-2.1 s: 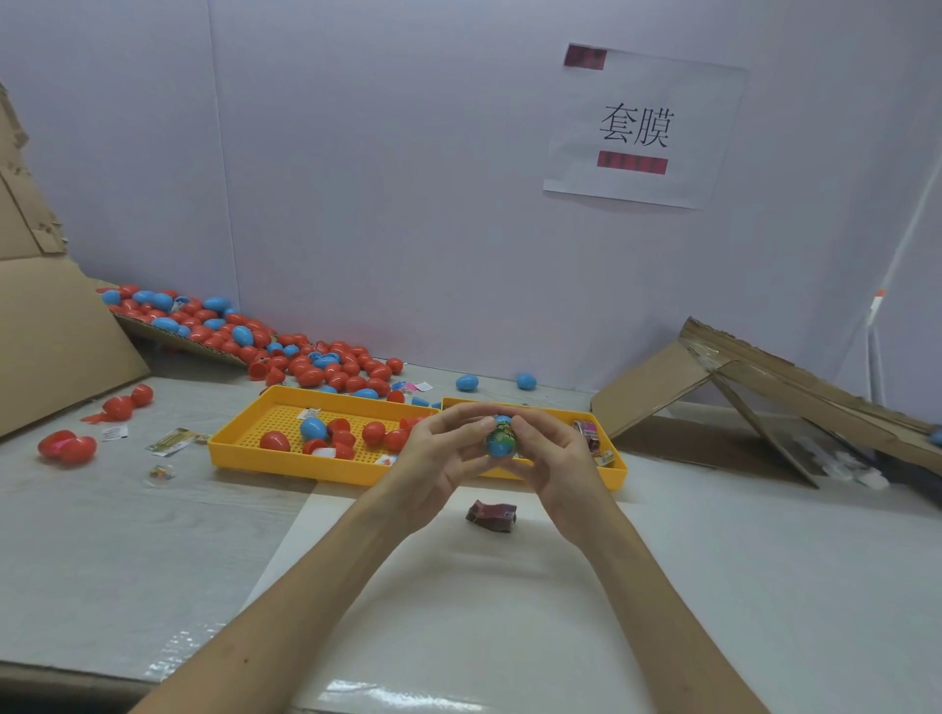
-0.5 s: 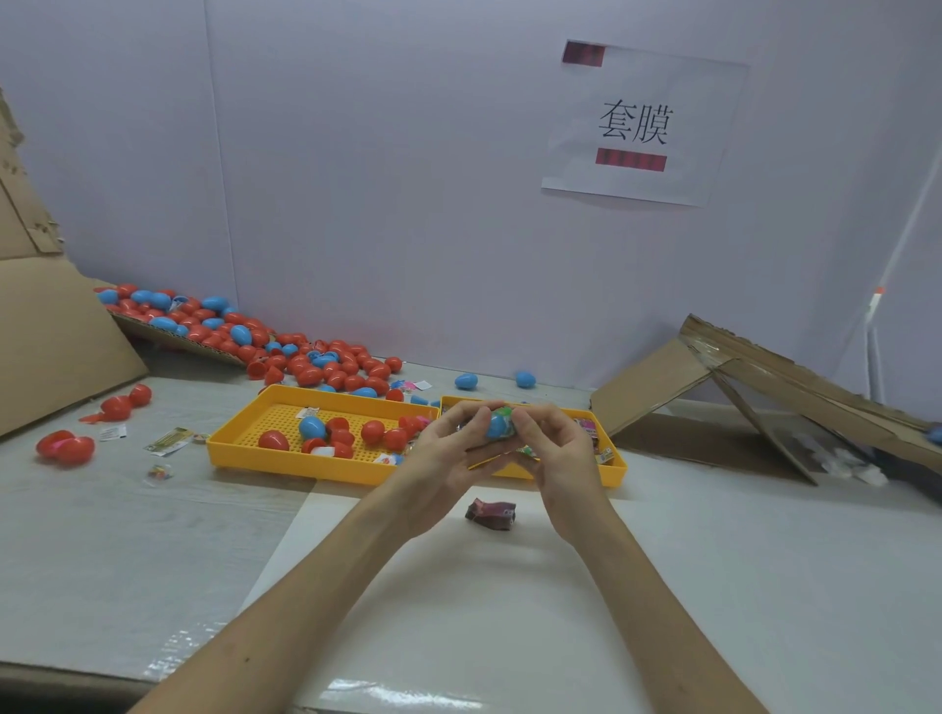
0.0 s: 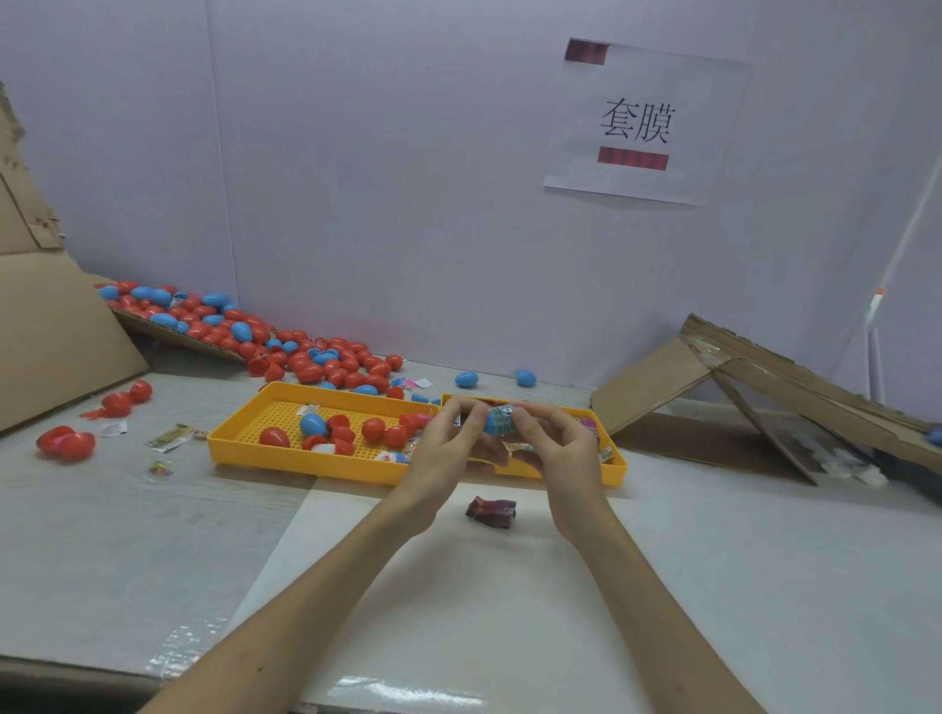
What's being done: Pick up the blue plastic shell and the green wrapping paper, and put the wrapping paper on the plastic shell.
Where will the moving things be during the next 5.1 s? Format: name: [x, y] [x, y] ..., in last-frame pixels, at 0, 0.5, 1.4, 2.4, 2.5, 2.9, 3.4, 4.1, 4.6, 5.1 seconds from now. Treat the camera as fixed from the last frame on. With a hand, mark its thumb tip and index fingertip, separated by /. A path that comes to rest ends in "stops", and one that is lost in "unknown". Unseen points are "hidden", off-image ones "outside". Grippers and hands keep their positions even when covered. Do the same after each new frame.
blue plastic egg with green wrapper: [499, 423] [500, 416] [495, 419] [495, 419] [495, 419] [492, 422] [491, 421] [495, 423] [516, 412] [671, 307]
left hand: [485, 402]/[497, 414] [487, 408]/[503, 400] [478, 403]/[501, 403] [499, 416]/[508, 405] [500, 417]/[507, 404] [492, 410]/[502, 415] [480, 408]/[505, 405] [485, 406]/[486, 424] [459, 394]/[477, 415] [497, 522]/[522, 497]
right hand: [516, 410]/[508, 405] [513, 415]/[508, 405] [509, 418]/[505, 401] [516, 415]/[508, 402] [514, 415]/[507, 403] [506, 422]/[502, 405] [500, 427]/[505, 405] [502, 425]/[502, 405] [531, 411]/[509, 403] [680, 321]/[652, 322]

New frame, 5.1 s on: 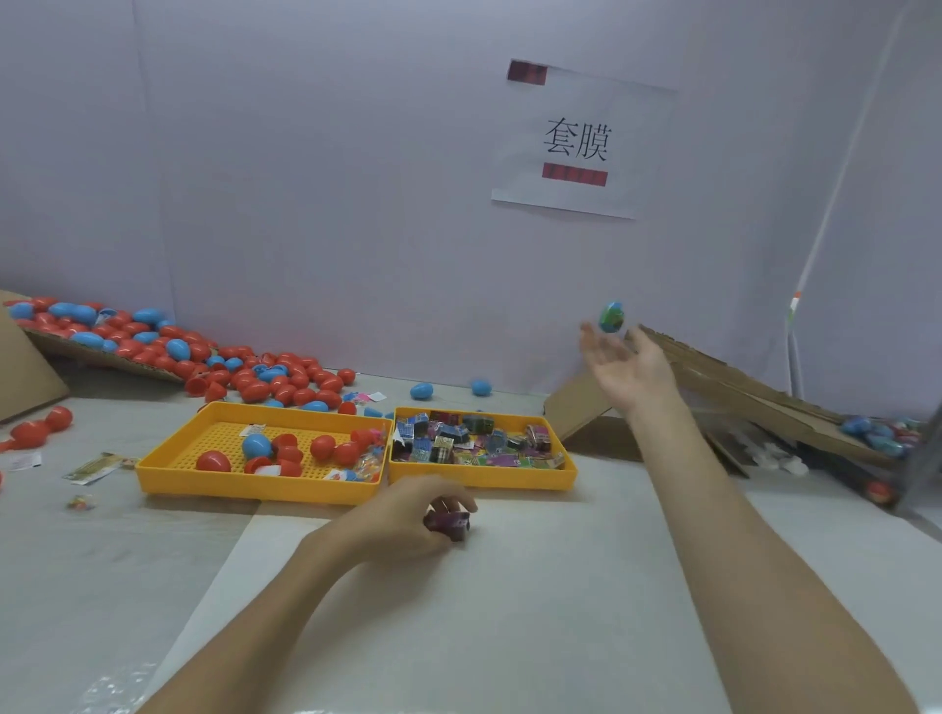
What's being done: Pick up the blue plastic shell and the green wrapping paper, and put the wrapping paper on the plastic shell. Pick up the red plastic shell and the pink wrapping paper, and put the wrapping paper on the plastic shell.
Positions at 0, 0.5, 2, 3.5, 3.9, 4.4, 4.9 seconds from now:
red plastic egg: hidden hidden hidden [458, 463] [459, 470] [463, 485] [461, 483]
pink wrapper sleeve: hidden hidden [485, 485] [499, 462] [491, 463] [481, 476] [476, 482]
left hand: [450, 536]/[475, 508] [446, 527]/[462, 463] [393, 433]/[410, 426] [450, 439]/[460, 470] [452, 448]/[463, 479] [458, 460]/[469, 491] [454, 461]/[469, 489]
right hand: [619, 329]/[595, 331] [484, 497]/[455, 486] [483, 487]/[481, 482] [494, 473]/[498, 441] [488, 476]/[493, 443] [485, 477]/[486, 448] [474, 487]/[477, 454]

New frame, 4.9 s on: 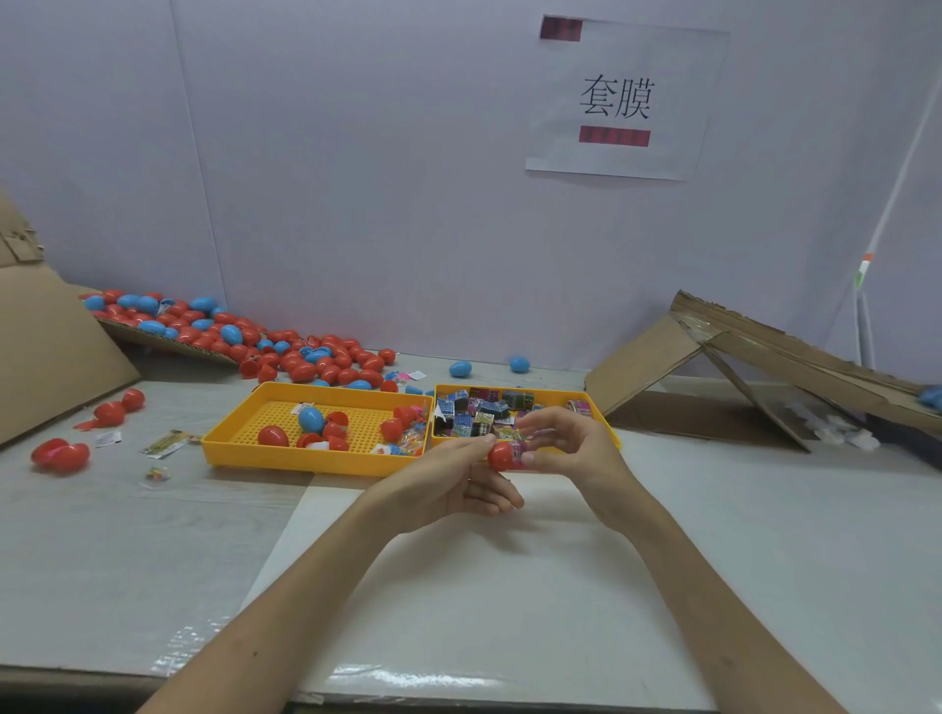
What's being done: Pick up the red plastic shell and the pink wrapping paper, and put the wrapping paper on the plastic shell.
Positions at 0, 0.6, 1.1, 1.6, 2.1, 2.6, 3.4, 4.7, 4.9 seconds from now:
red plastic egg: [503, 456] [502, 448] [499, 444] [498, 451] [500, 451] [501, 452] [506, 446] [505, 429] [502, 432]
pink wrapper sleeve: [518, 455] [513, 449] [512, 443] [510, 448] [511, 445] [515, 446] [518, 446] [509, 428] [507, 431]
left hand: [496, 435]/[511, 463] [501, 428]/[517, 455] [496, 420]/[511, 451] [502, 427]/[513, 443] [500, 426]/[511, 443] [502, 428]/[506, 453] [509, 429]/[516, 435] [502, 426]/[512, 418] [502, 427]/[517, 421]
right hand: [517, 461]/[518, 428] [518, 446]/[518, 439] [516, 440]/[518, 437] [514, 444]/[515, 440] [509, 448]/[509, 430] [503, 460]/[503, 433] [500, 461]/[506, 431] [502, 444]/[510, 422] [501, 447]/[509, 430]

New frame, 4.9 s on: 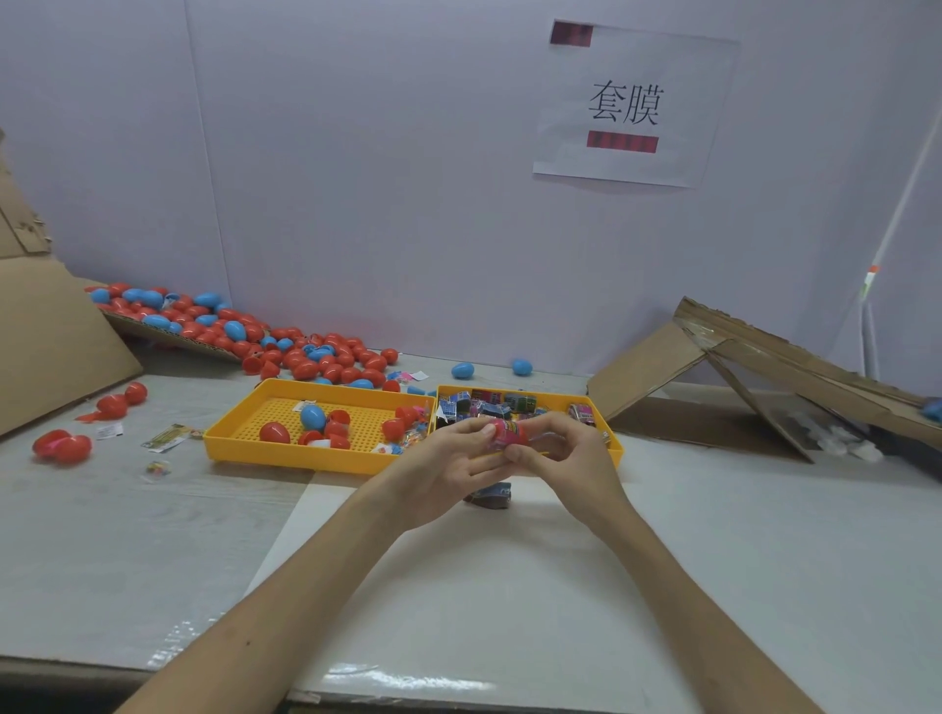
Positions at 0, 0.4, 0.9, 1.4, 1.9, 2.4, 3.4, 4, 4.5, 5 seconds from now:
left hand: [504, 429]/[520, 424] [503, 431]/[512, 420] [510, 445]/[518, 417] [507, 457]/[516, 417] [511, 465]/[520, 420] [512, 471]/[516, 421] [515, 464]/[519, 426] [517, 462]/[523, 426] [515, 458]/[527, 426] [512, 432]/[525, 423]
right hand: [503, 449]/[511, 432] [513, 438]/[513, 428] [530, 423]/[515, 425] [526, 431]/[513, 426] [523, 436]/[513, 432] [525, 427]/[516, 424] [528, 425]/[520, 437] stops

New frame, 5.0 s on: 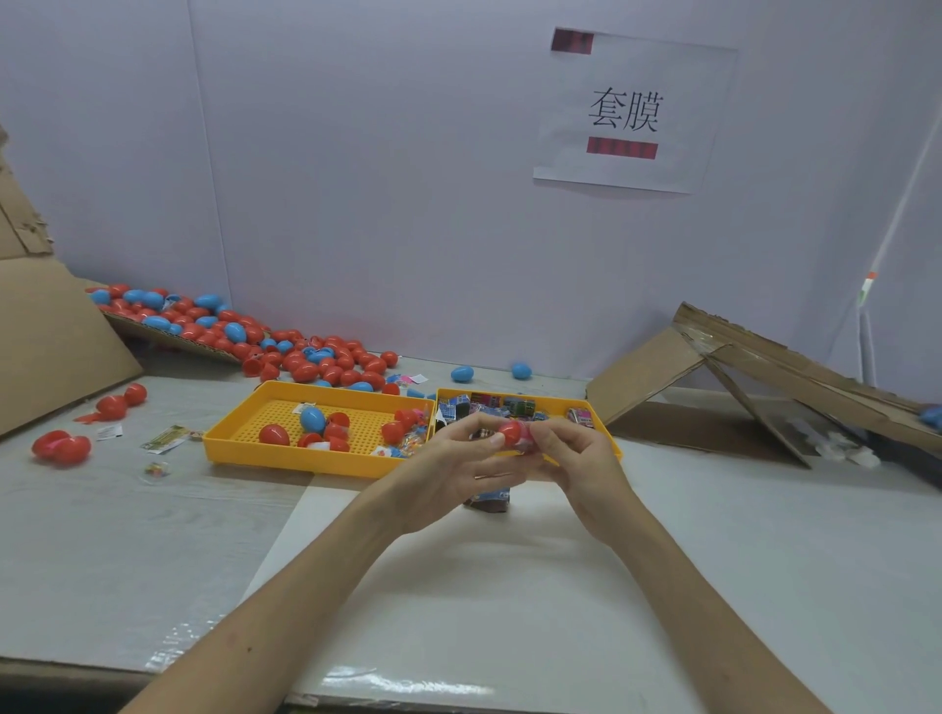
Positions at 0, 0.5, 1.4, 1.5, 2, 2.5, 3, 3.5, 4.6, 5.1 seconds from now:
red plastic egg: [515, 434] [510, 428] [508, 431] [506, 429] [507, 437] [505, 438] [505, 433] [505, 432] [514, 441] [540, 549]
pink wrapper sleeve: [523, 436] [513, 430] [511, 431] [507, 429] [510, 437] [506, 438] [508, 432] [510, 429] [518, 434] [538, 544]
left hand: [512, 436]/[524, 427] [509, 424]/[527, 417] [505, 421]/[522, 421] [502, 417]/[520, 426] [501, 421]/[529, 437] [494, 417]/[542, 441] [511, 437]/[514, 414] [511, 442]/[512, 415] [513, 449]/[520, 421] [517, 466]/[524, 449]
right hand: [533, 426]/[514, 431] [527, 427]/[507, 426] [529, 429]/[508, 429] [523, 430]/[510, 421] [520, 440]/[514, 426] [508, 452]/[509, 433] [526, 431]/[523, 422] [524, 437]/[525, 435] [533, 435]/[527, 437] [535, 436]/[534, 437]

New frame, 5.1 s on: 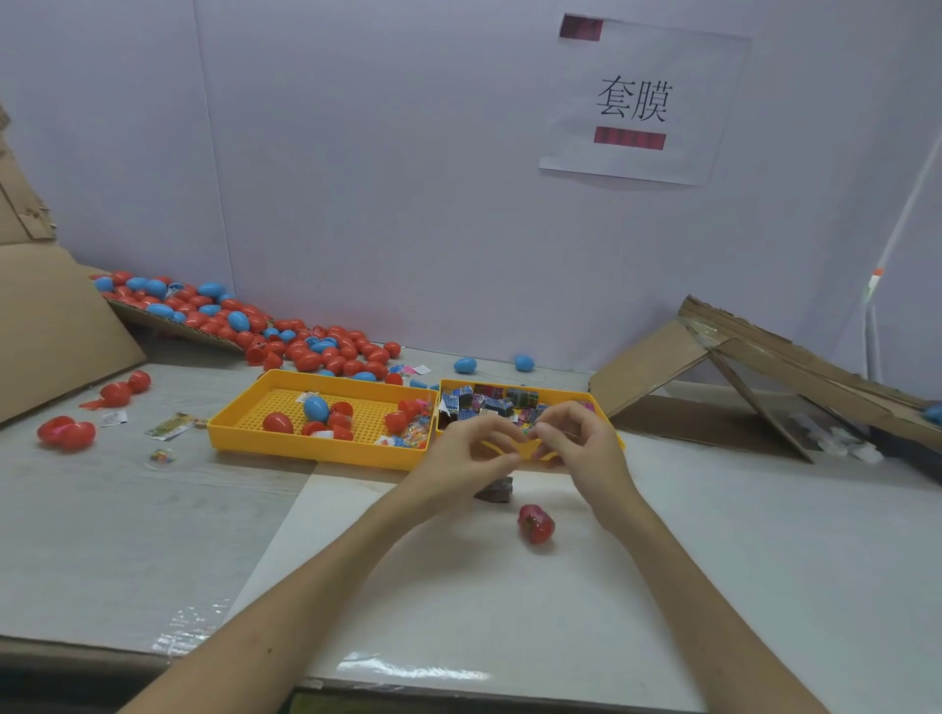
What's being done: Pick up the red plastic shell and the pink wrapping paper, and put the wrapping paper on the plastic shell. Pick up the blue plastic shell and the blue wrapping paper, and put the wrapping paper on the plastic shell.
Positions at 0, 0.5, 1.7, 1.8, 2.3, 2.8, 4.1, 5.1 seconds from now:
red plastic egg: [536, 524] [536, 524] [517, 424] [524, 426] [520, 433] [546, 406] hidden hidden
pink wrapper sleeve: [534, 520] [534, 520] [521, 421] [527, 425] [521, 431] [551, 409] hidden hidden
blue wrapper sleeve: hidden hidden hidden hidden hidden hidden [498, 476] [530, 466]
left hand: [520, 456]/[527, 440] [528, 500]/[558, 498] [523, 432]/[520, 413] [520, 422]/[523, 416] [511, 424]/[516, 418] [513, 496]/[518, 475] [480, 483]/[504, 441] [474, 478]/[498, 452]
right hand: [539, 427]/[538, 428] [553, 422]/[552, 425] [535, 422]/[527, 417] [534, 422]/[527, 419] [528, 423]/[522, 425] [556, 410]/[559, 400] [516, 480]/[493, 468] [530, 476]/[539, 473]

